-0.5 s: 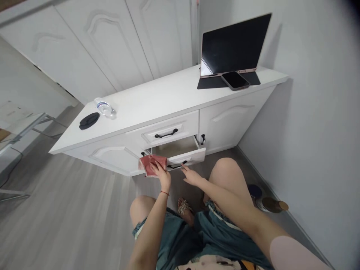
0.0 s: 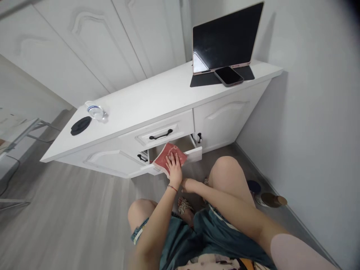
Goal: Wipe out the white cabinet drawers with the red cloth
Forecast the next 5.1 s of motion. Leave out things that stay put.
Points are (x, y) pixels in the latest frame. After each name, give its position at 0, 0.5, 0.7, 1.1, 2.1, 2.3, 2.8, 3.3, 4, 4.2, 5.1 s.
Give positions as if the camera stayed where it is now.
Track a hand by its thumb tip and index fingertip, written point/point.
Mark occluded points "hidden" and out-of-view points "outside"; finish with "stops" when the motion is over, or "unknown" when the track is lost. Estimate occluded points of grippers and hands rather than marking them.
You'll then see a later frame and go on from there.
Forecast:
red cloth: (169, 157) (189, 153) (187, 154) (172, 160) (179, 170) (181, 171) (187, 162) (168, 167) (143, 177) (129, 190) (138, 217)
white drawer with black handle: (186, 155) (186, 155) (186, 155) (186, 155) (186, 155) (186, 155) (186, 155) (186, 155) (171, 161) (173, 161) (170, 150)
left hand: (176, 167)/(176, 153) (192, 164)/(200, 155) (188, 166)/(196, 158) (174, 172)/(182, 163) unknown

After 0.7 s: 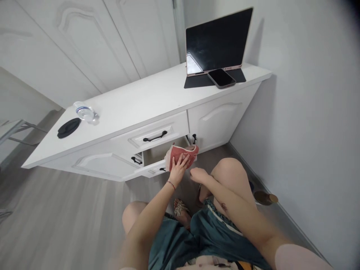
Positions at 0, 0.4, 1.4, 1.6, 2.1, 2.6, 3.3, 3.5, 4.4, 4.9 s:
red cloth: (182, 156) (167, 162) (174, 172) (176, 173) (182, 164) (163, 170) (137, 181) (122, 195) (131, 224) (146, 231)
white drawer with black handle: (160, 164) (160, 164) (160, 164) (160, 164) (160, 164) (160, 164) (166, 163) (167, 163) (164, 152) (164, 152)
left hand: (183, 168)/(191, 160) (169, 174)/(177, 165) unknown
right hand: (191, 177)/(190, 176) (192, 156)/(189, 151) (191, 160)/(187, 151) (191, 159)/(186, 151) (190, 157)/(186, 151) (191, 159)/(187, 151) (174, 172)/(170, 168) (171, 172)/(168, 170) (166, 156)/(164, 156) (150, 175)/(149, 168)

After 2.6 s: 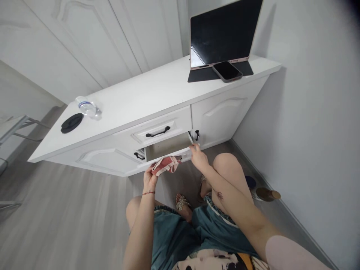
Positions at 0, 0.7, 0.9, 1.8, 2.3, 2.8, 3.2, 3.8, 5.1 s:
red cloth: (165, 165) (140, 175) (126, 189) (135, 216) (150, 223) (173, 233) (166, 255) (161, 219) (183, 171)
white drawer with black handle: (170, 154) (167, 159) (169, 159) (166, 148) stops
left hand: (155, 168)/(157, 159) (133, 181)/(133, 170) (123, 202)/(120, 187) (127, 239)/(124, 221) unknown
right hand: (194, 154)/(190, 147) (176, 168)/(173, 164) (173, 167)/(171, 165) (169, 151)/(166, 152) (153, 170)/(151, 163) unknown

